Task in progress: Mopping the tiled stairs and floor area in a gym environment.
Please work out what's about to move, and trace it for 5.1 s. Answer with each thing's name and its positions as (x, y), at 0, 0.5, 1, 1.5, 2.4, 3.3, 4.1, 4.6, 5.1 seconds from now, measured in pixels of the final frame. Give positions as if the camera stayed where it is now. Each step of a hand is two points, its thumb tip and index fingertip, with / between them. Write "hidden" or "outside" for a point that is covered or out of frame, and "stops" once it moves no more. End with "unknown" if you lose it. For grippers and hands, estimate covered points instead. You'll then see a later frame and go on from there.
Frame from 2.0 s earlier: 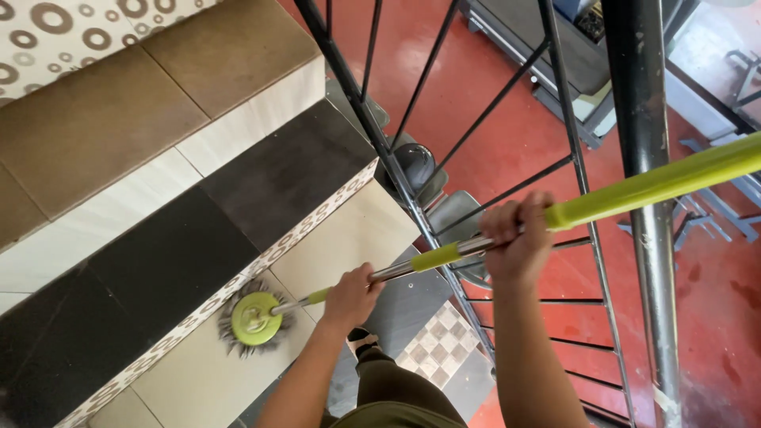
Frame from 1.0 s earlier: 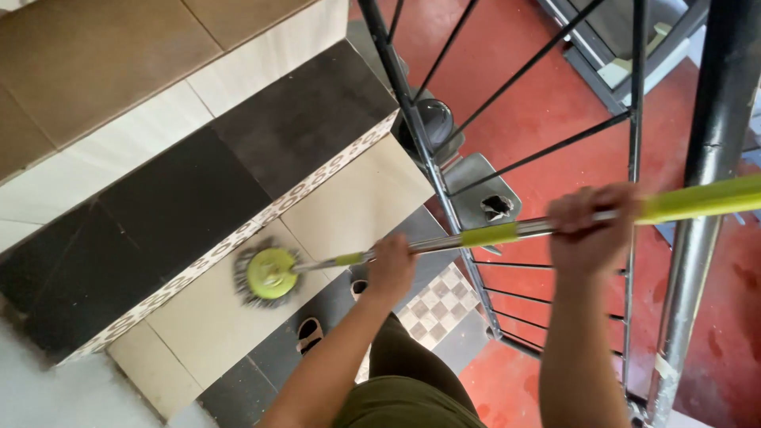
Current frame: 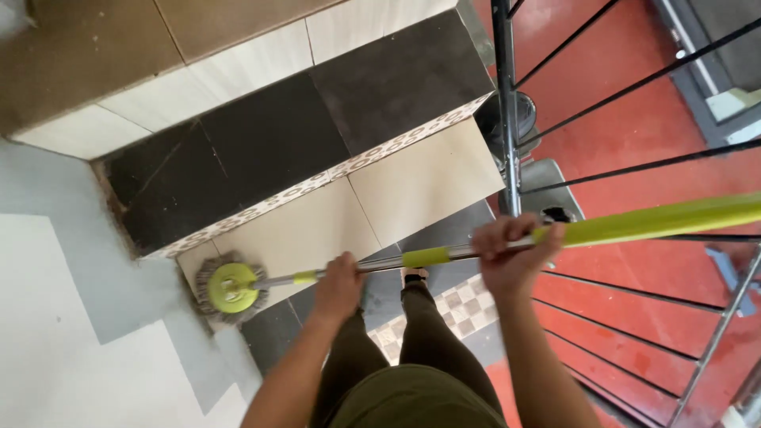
green spin mop with steel handle: (426, 257) (727, 272) (503, 265) (435, 272) (662, 374) (447, 377) (599, 375) (544, 370) (443, 361)
left hand: (368, 267)/(354, 268) (587, 247)/(573, 236) (417, 279)/(412, 268) (354, 287)/(346, 279) (555, 294)/(548, 294) (362, 338)/(361, 339) (550, 284)/(534, 280) (458, 306)/(445, 310) (366, 322)/(357, 331)
right hand: (577, 224)/(521, 234) outside (689, 257)/(620, 258) (571, 260)/(526, 262) outside outside outside outside (542, 391)/(531, 404)

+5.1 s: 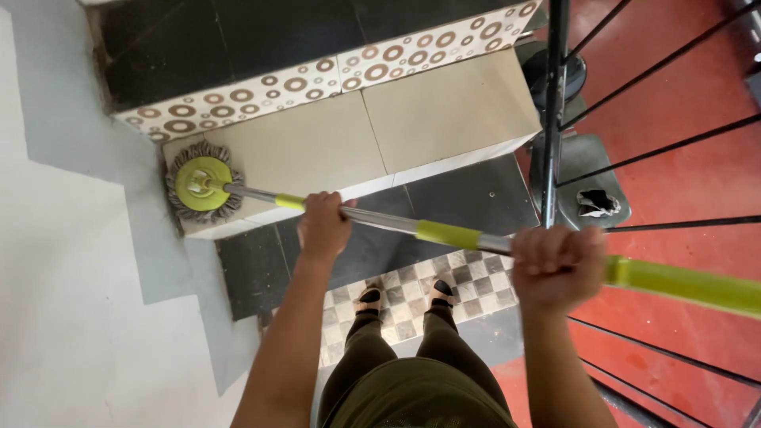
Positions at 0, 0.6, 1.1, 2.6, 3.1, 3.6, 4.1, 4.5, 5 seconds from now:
green spin mop with steel handle: (447, 234) (573, 261) (511, 265) (437, 268) (419, 275) (718, 350) (679, 328) (414, 291) (626, 301)
left hand: (356, 205)/(343, 216) (465, 257)/(460, 260) (419, 269)/(416, 274) (371, 263)/(363, 264) (355, 274)/(348, 278) (564, 284)/(552, 287) (532, 283)/(525, 281) (354, 288)/(346, 291) (500, 263)/(494, 267)
right hand: (601, 235)/(578, 266) outside/(758, 261) (647, 239)/(644, 264) (540, 257)/(541, 287) (514, 251)/(514, 280) outside unknown

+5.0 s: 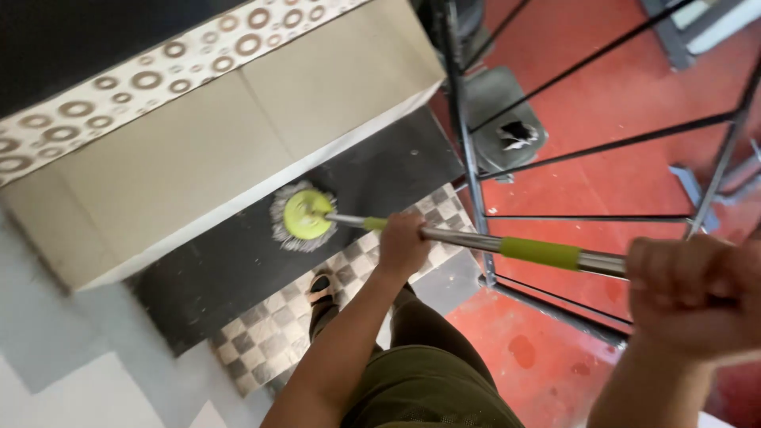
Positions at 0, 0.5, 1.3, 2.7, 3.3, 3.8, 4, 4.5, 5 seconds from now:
green spin mop with steel handle: (539, 252) (506, 231) (483, 319) outside outside outside outside outside outside
left hand: (424, 230)/(419, 235) (394, 235)/(389, 236) (385, 271)/(382, 270) outside (302, 422)/outside outside (295, 362)/(280, 364) outside outside
right hand: (734, 266)/(721, 292) (676, 210)/(654, 243) outside outside outside unknown

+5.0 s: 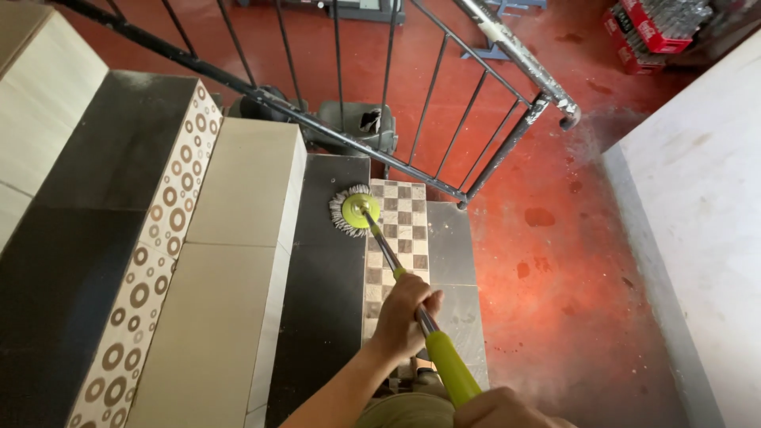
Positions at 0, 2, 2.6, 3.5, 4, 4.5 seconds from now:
green spin mop with steel handle: (452, 366) (411, 322) (418, 351) (399, 293) (420, 296) (458, 362)
left hand: (442, 296)/(430, 314) (401, 269)/(392, 282) (411, 284)/(400, 298) (404, 254)/(396, 264) (420, 257)/(411, 267) (435, 289)/(424, 305)
right hand: (473, 425)/outside (449, 411)/(462, 412) unknown

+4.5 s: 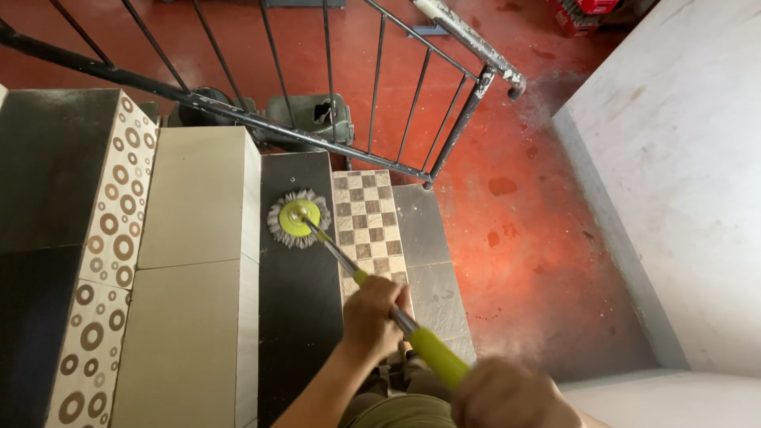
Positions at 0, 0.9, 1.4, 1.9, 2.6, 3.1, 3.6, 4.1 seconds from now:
green spin mop with steel handle: (438, 355) (417, 240) (448, 163) (454, 98) (477, 87) (494, 90) (449, 164) (421, 240)
left hand: (406, 287)/(397, 305) (437, 250)/(432, 247) (416, 219)/(405, 183) (377, 177)/(374, 148) (413, 131)/(409, 132) (435, 158)/(434, 160) (416, 240)/(419, 246) (412, 286)/(410, 292)

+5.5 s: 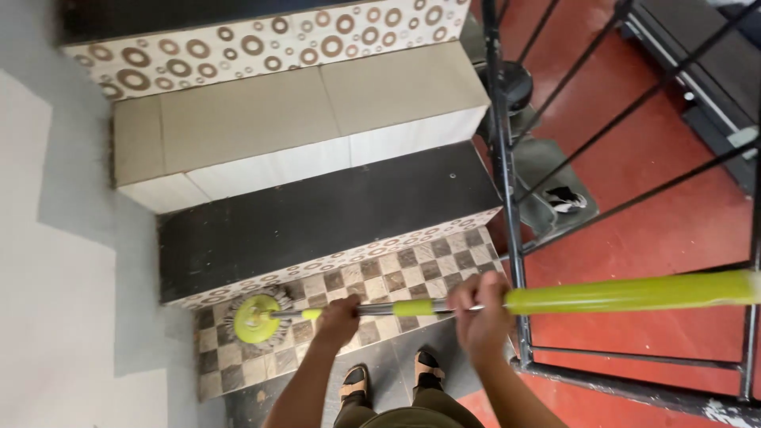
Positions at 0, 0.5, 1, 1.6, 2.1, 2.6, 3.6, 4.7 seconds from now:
green spin mop with steel handle: (413, 308) (443, 317) (587, 291) (402, 332) (649, 362) (608, 353) (676, 367) outside
left hand: (359, 307)/(361, 313) (382, 320)/(383, 318) (494, 304)/(490, 304) (346, 339)/(347, 340) (551, 330)/(546, 326) (505, 335)/(499, 331) (567, 329)/(571, 319) (526, 393)/(526, 382)
right hand: (493, 275)/(484, 293) (531, 285)/(526, 312) (750, 246)/(722, 277) (462, 304)/(463, 310) outside outside outside outside

